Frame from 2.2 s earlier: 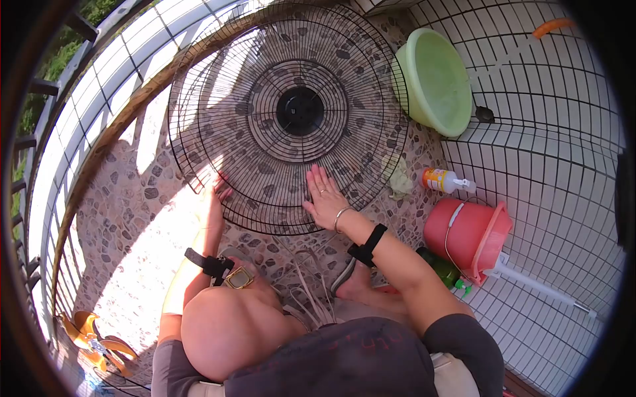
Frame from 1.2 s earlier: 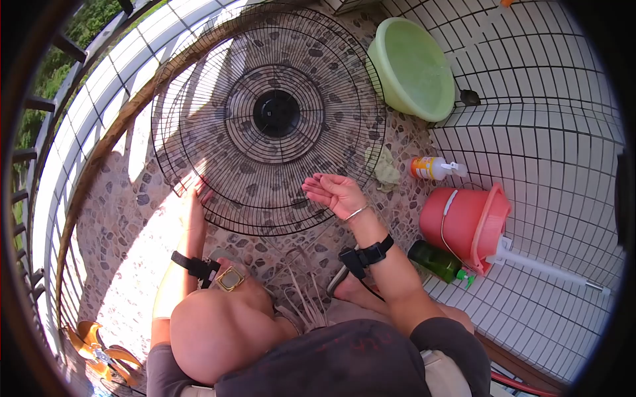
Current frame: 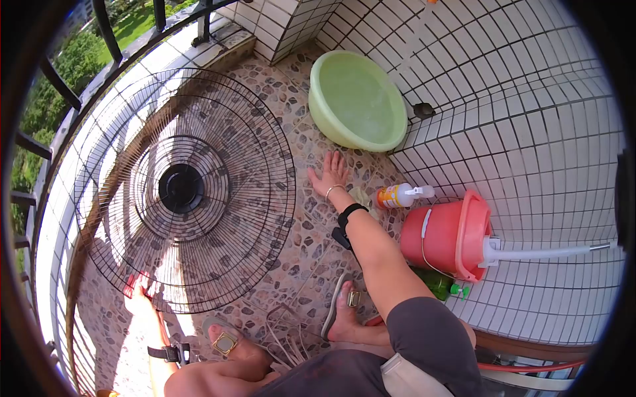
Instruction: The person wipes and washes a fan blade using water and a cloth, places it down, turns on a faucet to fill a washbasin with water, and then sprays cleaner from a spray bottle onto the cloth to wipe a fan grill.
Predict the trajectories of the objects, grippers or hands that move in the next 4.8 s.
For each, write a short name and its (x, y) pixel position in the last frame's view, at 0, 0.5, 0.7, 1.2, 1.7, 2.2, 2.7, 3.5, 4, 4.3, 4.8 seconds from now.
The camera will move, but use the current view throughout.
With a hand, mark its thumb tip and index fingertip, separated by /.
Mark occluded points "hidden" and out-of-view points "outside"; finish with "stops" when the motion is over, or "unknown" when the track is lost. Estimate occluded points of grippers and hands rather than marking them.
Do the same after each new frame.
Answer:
large black wire fan grill: (181, 188) (184, 186) (186, 184) (187, 181) (229, 190) stops
white spray bottle with orange label: (400, 196) (400, 196) (400, 196) (400, 196) (394, 190) (215, 276) (233, 271) (194, 274) (195, 283) (189, 280) (194, 284)
left hand: (152, 286)/(145, 278) (183, 309)/(175, 303) (184, 301)/(176, 293) (184, 295)/(175, 286) (170, 278)/(153, 259) (238, 319)/(245, 245) (256, 281)/(235, 238) (205, 258)/(203, 249) (205, 266)/(202, 259) (197, 265)/(196, 256) (202, 270)/(202, 258)
right hand: (309, 170)/(332, 151) (311, 198)/(326, 177) (345, 211)/(349, 208) (418, 204)/(413, 203) (389, 180)/(423, 156) (252, 244)/(233, 127) (241, 173)/(201, 188) (234, 206)/(220, 208) (235, 199)/(232, 213) (230, 210)/(235, 219) (231, 203)/(234, 217)

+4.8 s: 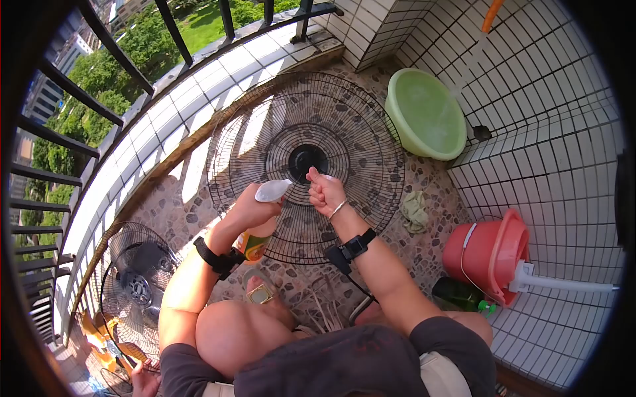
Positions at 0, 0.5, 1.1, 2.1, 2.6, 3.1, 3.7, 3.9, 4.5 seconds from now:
white spray bottle with orange label: (260, 222) (266, 222) (269, 231) (279, 236) (249, 215) (143, 186) (89, 302) (227, 217) (303, 226)
pale green cloth: (413, 211) (413, 211) (413, 211) (413, 211) (413, 211) (413, 211) (413, 211) (413, 211) (426, 216)
left hand: (275, 207)/(279, 198) (284, 207)/(285, 201) (286, 215)/(285, 207) (296, 220)/(299, 211) (271, 203)/(274, 190) (154, 160)/(153, 146) (85, 233)/(83, 196) (263, 163)/(261, 137) (320, 205)/(319, 194)
right hand: (313, 165)/(312, 177) (321, 174)/(317, 176) (312, 171)/(310, 177) (320, 170)/(315, 175) (377, 135)/(378, 150) (566, 44)/(560, 46) unknown

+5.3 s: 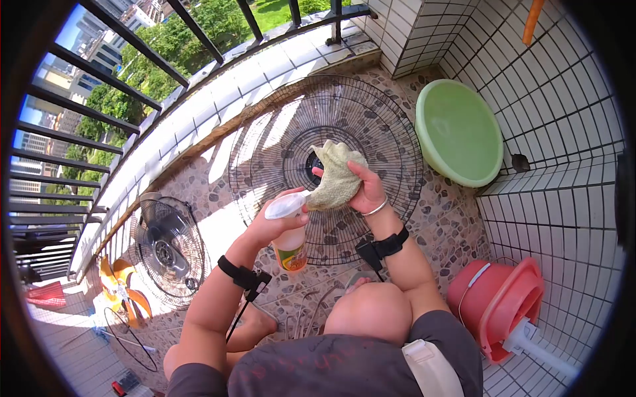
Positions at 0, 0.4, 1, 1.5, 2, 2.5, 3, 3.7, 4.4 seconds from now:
white spray bottle with orange label: (289, 236) (335, 231) (332, 231) (351, 216) (330, 227) (298, 242) (290, 248) (278, 248) (285, 246)
pale green cloth: (337, 175) (355, 201) (435, 229) (426, 228) (431, 220) (441, 207) (373, 131) (402, 82) (426, 154)
left hand: (308, 217)/(308, 203) (352, 219)/(354, 204) (343, 228)/(350, 207) (357, 216)/(365, 194) (342, 228)/(353, 202) (308, 238)/(311, 220) (301, 242)/(302, 221) (290, 236)/(289, 217) (297, 233)/(297, 212)
right hand: (354, 153)/(332, 151) (364, 179)/(348, 182) (436, 218)/(439, 217) (426, 219)/(433, 219) (429, 215)/(435, 215) (417, 176)/(426, 156) (397, 101)/(398, 94) (418, 101)/(405, 86) (397, 154)/(382, 133)

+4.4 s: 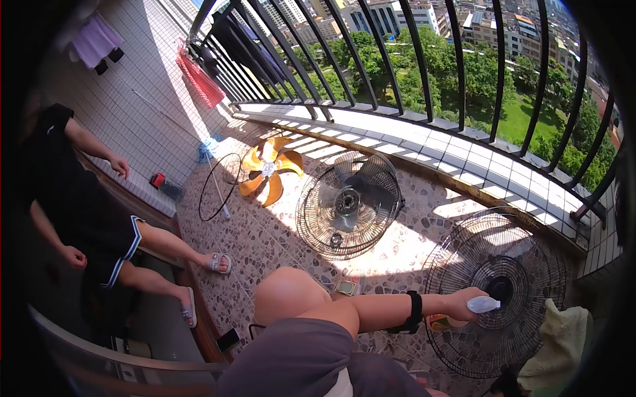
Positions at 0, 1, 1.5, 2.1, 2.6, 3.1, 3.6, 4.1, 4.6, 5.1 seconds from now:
white spray bottle with orange label: (457, 315) (455, 310) (447, 302) (409, 229) (363, 202) (459, 285) (464, 305) (460, 327) stops
pale green cloth: (556, 347) (516, 336) (543, 355) (541, 351) (531, 335) (523, 342) (526, 326) (511, 328) (508, 330) (501, 323)
left hand: (474, 316)/(487, 306) (475, 308)/(481, 295) (469, 303)/(471, 293) (408, 203)/(403, 193) (359, 179)/(345, 167) (480, 267)/(481, 253) (484, 300)/(490, 287) (487, 328)/(488, 322) (486, 325)/(487, 318) (483, 328)/(481, 319)
right hand: (553, 333)/(558, 315) (524, 312)/(529, 301) (559, 339)/(560, 333) (556, 326)/(555, 319) (545, 314)/(543, 306) (537, 333)/(533, 327) (527, 307)/(534, 300) (506, 315)/(517, 301) (500, 317)/(511, 304) (495, 313)/(506, 295)

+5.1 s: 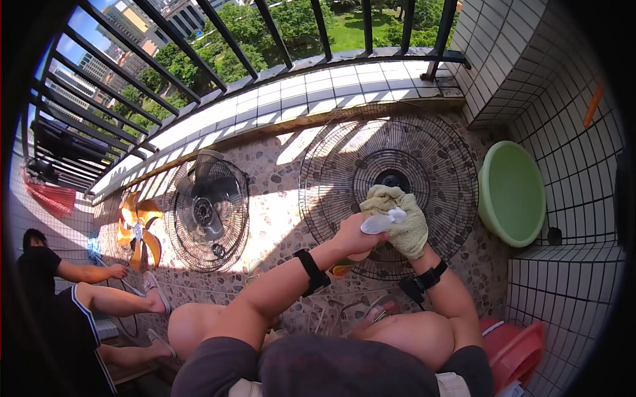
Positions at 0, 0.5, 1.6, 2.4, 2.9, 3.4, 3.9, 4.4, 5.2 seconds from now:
large black wire fan grill: (390, 187) (390, 187) (391, 194) (392, 209) (394, 210) (395, 211) (395, 216) (396, 221) (396, 224)
white spray bottle with orange label: (358, 248) (326, 214) (251, 187) stops
pale green cloth: (399, 218) (402, 211) (342, 200) (410, 163) (342, 200) (334, 199) (383, 172) (422, 157) (338, 195)
left hand: (387, 234)/(380, 227) (334, 192)/(328, 186) (319, 228)/(310, 206) (314, 231)/(303, 206) (314, 221)/(310, 200) (315, 222)/(307, 197) (315, 227)/(307, 200) stops
right hand: (384, 215)/(383, 190) (415, 185)/(392, 183) (348, 207)/(345, 203) (420, 169)/(420, 163) (353, 216)/(349, 211) (335, 214)/(330, 204) (367, 189)/(368, 181) (403, 171)/(407, 165) (340, 215)/(335, 209)

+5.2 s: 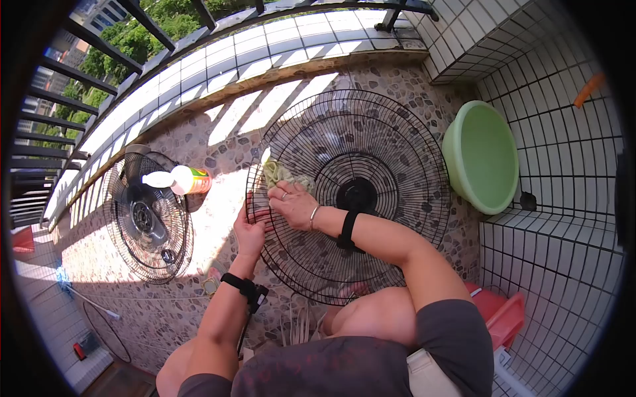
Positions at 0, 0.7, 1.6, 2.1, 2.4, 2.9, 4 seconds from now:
large black wire fan grill: (355, 198) (354, 189) (354, 195) (348, 161) (348, 160) stops
pale green cloth: (283, 177) (311, 155) (311, 171) (416, 168) (353, 191) (322, 193) (316, 186)
left hand: (262, 220)/(251, 191) (257, 207)/(247, 180) (259, 207)/(249, 183) (255, 195)/(243, 180) (257, 195)/(246, 181) (262, 199)/(248, 183) (268, 202)/(253, 183)
right hand: (288, 200)/(281, 194) (329, 176)/(322, 169) (307, 196)/(303, 188) (388, 185)/(388, 177) (358, 217)/(350, 208) (334, 218)/(327, 212) (330, 208)/(327, 203)

